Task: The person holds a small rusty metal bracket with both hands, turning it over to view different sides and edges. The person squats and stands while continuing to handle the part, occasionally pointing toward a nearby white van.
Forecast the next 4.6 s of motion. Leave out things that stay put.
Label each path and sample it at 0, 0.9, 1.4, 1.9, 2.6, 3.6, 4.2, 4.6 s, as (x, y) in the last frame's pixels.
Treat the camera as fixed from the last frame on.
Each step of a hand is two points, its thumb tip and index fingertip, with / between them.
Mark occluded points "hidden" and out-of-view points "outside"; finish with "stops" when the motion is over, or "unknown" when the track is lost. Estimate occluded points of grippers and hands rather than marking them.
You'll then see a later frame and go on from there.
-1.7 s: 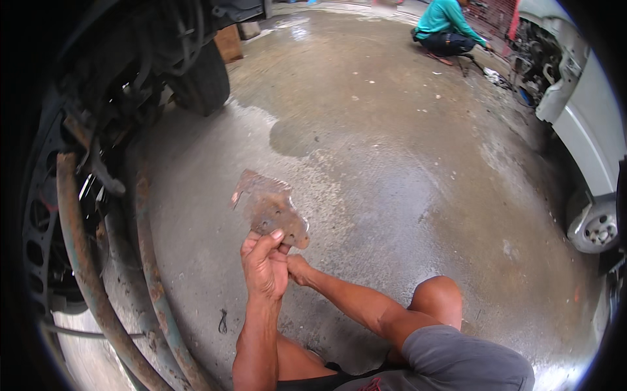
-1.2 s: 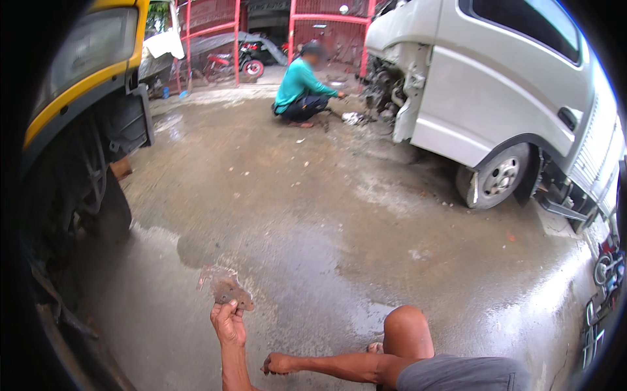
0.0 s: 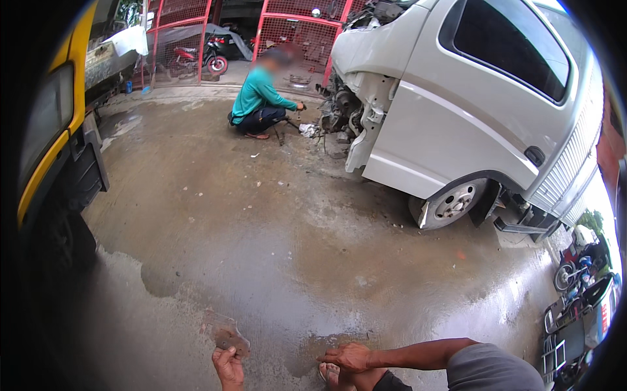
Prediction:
rusty metal bracket: (227, 336) outside hidden hidden hidden hidden hidden hidden
right hand: (338, 367)/(320, 358) outside outside outside outside outside unknown

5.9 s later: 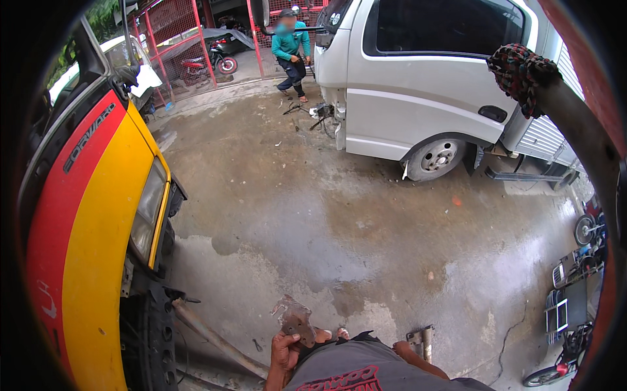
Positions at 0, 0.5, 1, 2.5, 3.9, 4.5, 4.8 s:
rusty metal bracket: (295, 320) (304, 310) (308, 292) (307, 298) (309, 295) (317, 302) (319, 308)
small metal bolt: hidden hidden hidden (353, 319) (359, 315) (360, 305) (350, 310)
left hand: (298, 335)/(302, 323) (303, 327)/(305, 316) (310, 313)/(313, 299) (309, 318)/(313, 305) (312, 317)/(316, 305) (312, 327)/(319, 313) (311, 333)/(320, 319)
right hand: (392, 348)/(389, 350) (386, 310)/(386, 314) (368, 303)/(364, 313) (333, 328)/(330, 325) (337, 324)/(333, 316) (344, 305)/(338, 308) (328, 321)/(327, 312)

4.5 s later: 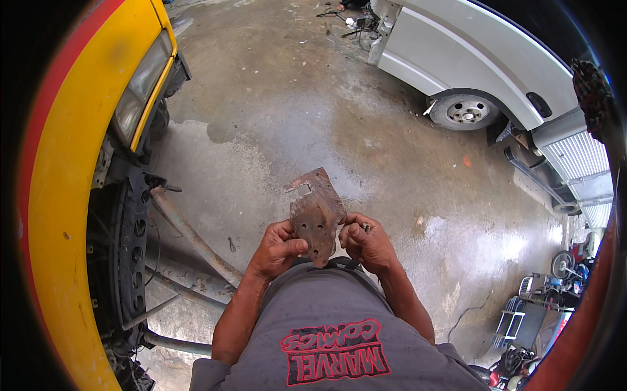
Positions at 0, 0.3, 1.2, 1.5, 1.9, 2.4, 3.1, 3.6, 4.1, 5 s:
rusty metal bracket: (316, 212) (317, 220) (320, 220) (320, 221) (300, 211) (278, 180) (286, 184) (290, 191) (291, 193) (296, 193)
small metal bolt: (366, 229) (352, 232) (349, 234) (349, 235) hidden hidden hidden hidden hidden hidden
left hand: (305, 243)/(315, 226) (302, 251)/(314, 234) (314, 245)/(316, 229) (316, 244)/(317, 230) (298, 230)/(302, 219) (274, 203)/(279, 192) (283, 204)/(288, 194) (289, 212)/(293, 203) stops
right hand: (351, 225)/(338, 225) (324, 239)/(323, 227) (324, 238)/(324, 226) (325, 238)/(325, 227) (339, 235)/(341, 233) (371, 270)/(373, 273) (366, 276)/(366, 279) (368, 281)/(366, 282) (368, 281)/(365, 281) (363, 278)/(363, 280)

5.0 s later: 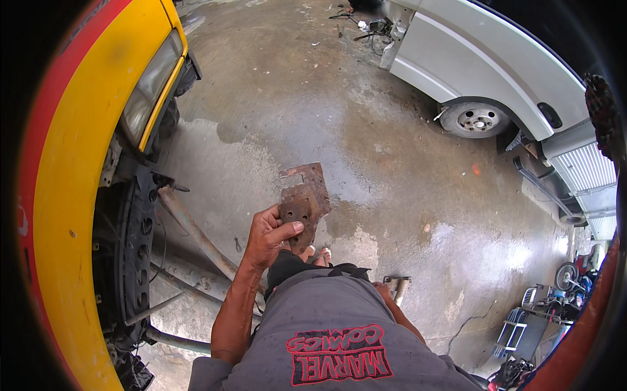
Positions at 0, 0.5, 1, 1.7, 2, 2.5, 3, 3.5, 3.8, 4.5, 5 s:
rusty metal bracket: (305, 201) (281, 234) (261, 197) (229, 180) (247, 229) (243, 273) (230, 320) (227, 342) (224, 338) (186, 341) (159, 313)
left hand: (298, 224)/(303, 212) (283, 244)/(286, 240) (262, 210)/(264, 203) (237, 188)/(237, 183) (256, 230)/(252, 226) (252, 271)/(250, 268) (235, 319)/(233, 314) (234, 340)/(230, 336) (231, 337)/(228, 334) (196, 343)/(193, 337) (170, 319)/(166, 311)
right hand: (368, 284)/(368, 287) (371, 287)/(370, 287) (367, 262)/(366, 264) (355, 198)/(357, 200) (346, 170)/(350, 170) (293, 181)/(297, 179) (233, 231)/(242, 232) (237, 252)/(239, 248) (220, 255)/(222, 251) (209, 260)/(216, 255) (193, 257)/(201, 254)

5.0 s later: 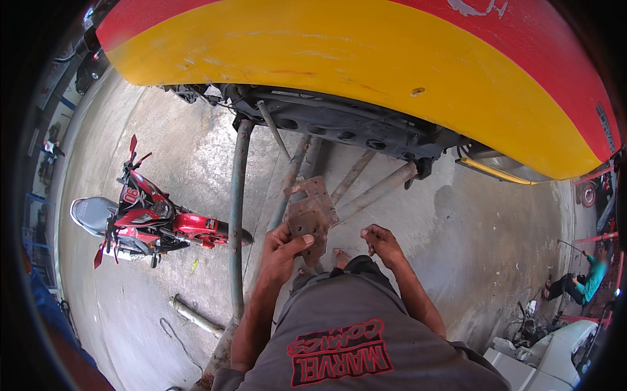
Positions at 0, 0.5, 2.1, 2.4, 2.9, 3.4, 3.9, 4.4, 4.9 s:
rusty metal bracket: (311, 215) (315, 215) (310, 230) (325, 241) (343, 243) (351, 235) (354, 212) stops
small metal bolt: hidden hidden hidden hidden hidden (358, 263) (353, 243) (350, 245) (349, 247)
left hand: (309, 238)/(315, 225) (311, 239)/(317, 224) (297, 247)/(303, 238) (299, 257)/(308, 247) (323, 259)/(332, 252) (320, 231)/(332, 231) (333, 230)/(337, 217) (332, 222)/(337, 212) (331, 221)/(336, 211)
right hand: (361, 232)/(363, 239) (354, 240)/(357, 245) (355, 243)/(351, 250) (362, 249)/(346, 251) (334, 258)/(337, 238) (350, 245)/(347, 229) (354, 221)/(354, 212) (350, 224)/(353, 215) (349, 225)/(351, 218)

